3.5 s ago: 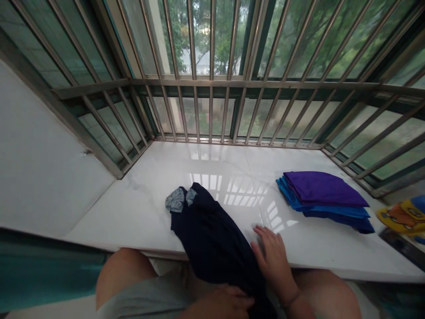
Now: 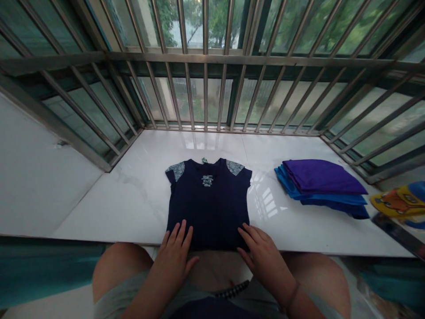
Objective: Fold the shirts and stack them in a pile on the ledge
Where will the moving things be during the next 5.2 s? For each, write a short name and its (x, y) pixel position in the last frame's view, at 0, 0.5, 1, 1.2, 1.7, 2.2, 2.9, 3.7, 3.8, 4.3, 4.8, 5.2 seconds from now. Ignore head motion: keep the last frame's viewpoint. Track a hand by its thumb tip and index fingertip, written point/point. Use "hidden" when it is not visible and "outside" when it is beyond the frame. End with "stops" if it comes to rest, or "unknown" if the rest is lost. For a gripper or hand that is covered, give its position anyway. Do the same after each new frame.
navy T-shirt with patterned shoulders: (208, 207) (211, 221) (210, 218) (206, 217) (209, 216) (204, 214) (204, 216) (206, 215) (206, 214) (203, 215) (209, 217) (210, 217)
left hand: (192, 252)/(192, 229) (226, 208)/(225, 194) (222, 191)/(226, 182) (217, 185)/(222, 176) (223, 187)/(226, 182) (170, 183)/(165, 189) (183, 182)/(180, 190) (197, 173)/(189, 167) (198, 180)/(186, 169) (172, 181)/(173, 184) (197, 217)/(195, 218) (209, 197)/(215, 190)
right hand: (241, 245)/(236, 231) (252, 193)/(255, 188) (233, 196)/(230, 192) (217, 220)/(210, 213) (230, 225)/(227, 209) (230, 225)/(226, 215) stops

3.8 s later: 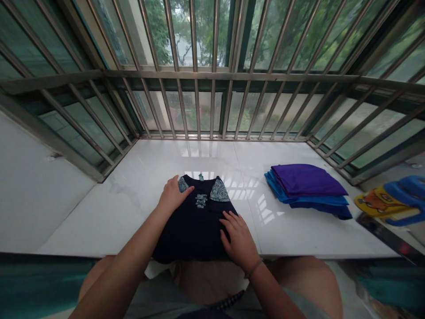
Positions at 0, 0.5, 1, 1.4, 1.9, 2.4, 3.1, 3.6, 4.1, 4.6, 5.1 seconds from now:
left hand: (190, 188)/(179, 178) (164, 190)/(165, 192) (189, 225)/(187, 226) (201, 205)/(207, 197) (196, 197)/(195, 189) (181, 186)/(182, 191) (178, 217)/(185, 207) (168, 222)/(170, 219) (190, 181)/(185, 181) (187, 161)/(183, 160) (172, 214)/(178, 213)
right hand: (224, 231)/(218, 222) (224, 230)/(218, 222) (223, 231)/(218, 222) (224, 231)/(219, 222) (223, 231)/(218, 222) (222, 225)/(217, 218) (184, 177)/(181, 179) (201, 174)/(198, 173) (214, 184)/(219, 184) (222, 161)/(222, 160) (234, 215)/(225, 213)

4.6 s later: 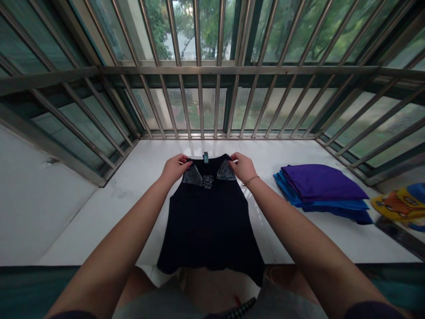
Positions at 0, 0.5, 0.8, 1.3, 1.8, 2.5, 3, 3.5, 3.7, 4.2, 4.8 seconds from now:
navy T-shirt with patterned shoulders: (209, 220) (210, 232) (209, 232) (216, 214) (219, 223) (220, 224) (219, 233) (221, 224) (222, 222) (219, 221) (234, 219)
left hand: (192, 163)/(188, 162) (178, 220)/(185, 218) (190, 200)/(190, 189) (193, 168)/(192, 168) (183, 232)/(191, 227) (194, 257)/(197, 230) (178, 263)/(194, 246) (184, 240)/(188, 238) (185, 223)/(184, 226) (184, 217)/(180, 210) (193, 234)/(196, 225)
right hand: (229, 162)/(230, 161) (245, 220)/(235, 219) (231, 197)/(231, 189) (241, 166)/(239, 165) (257, 231)/(249, 227) (254, 260)/(248, 234) (264, 263)/(248, 243) (262, 239)/(259, 237) (262, 228)/(263, 227) (254, 227)/(261, 228) (269, 195)/(272, 196)

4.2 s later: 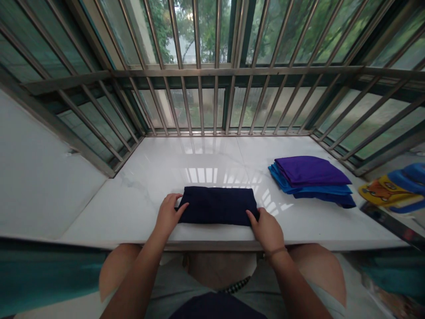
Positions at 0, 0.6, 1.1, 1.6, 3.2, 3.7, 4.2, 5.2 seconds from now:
navy T-shirt with patterned shoulders: (218, 206) (232, 204) (216, 206) (211, 211) hidden (317, 169) stops
left hand: (186, 202)/(183, 197) (195, 215)/(196, 208) (191, 219)/(201, 211) (194, 216)/(198, 207) (195, 230)/(197, 220) (193, 229)/(197, 220) (192, 230)/(196, 220) (191, 229)/(192, 213)
right hand: (249, 211)/(255, 212) (262, 182)/(265, 183) (195, 223)/(194, 223) (224, 224)/(214, 208) unknown

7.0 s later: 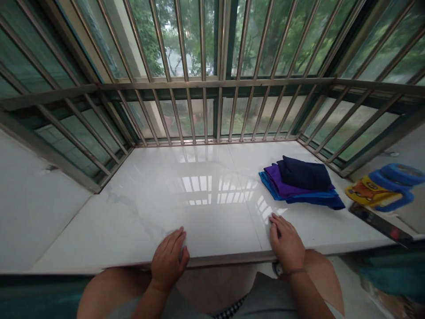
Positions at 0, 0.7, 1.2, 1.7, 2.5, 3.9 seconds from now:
navy T-shirt with patterned shoulders: (305, 174) (305, 174) (304, 173) (250, 191) (198, 282) (173, 293)
left hand: (182, 246)/(187, 233) (182, 248)/(187, 236) (183, 248)/(187, 235) (190, 253)/(202, 252) (192, 276)/(200, 271) (125, 274)/(138, 282)
right hand: (272, 225)/(268, 218) (273, 224)/(269, 219) (275, 177)/(283, 171) (259, 223)/(263, 204) (213, 267)/(213, 251) (239, 256)/(227, 245)

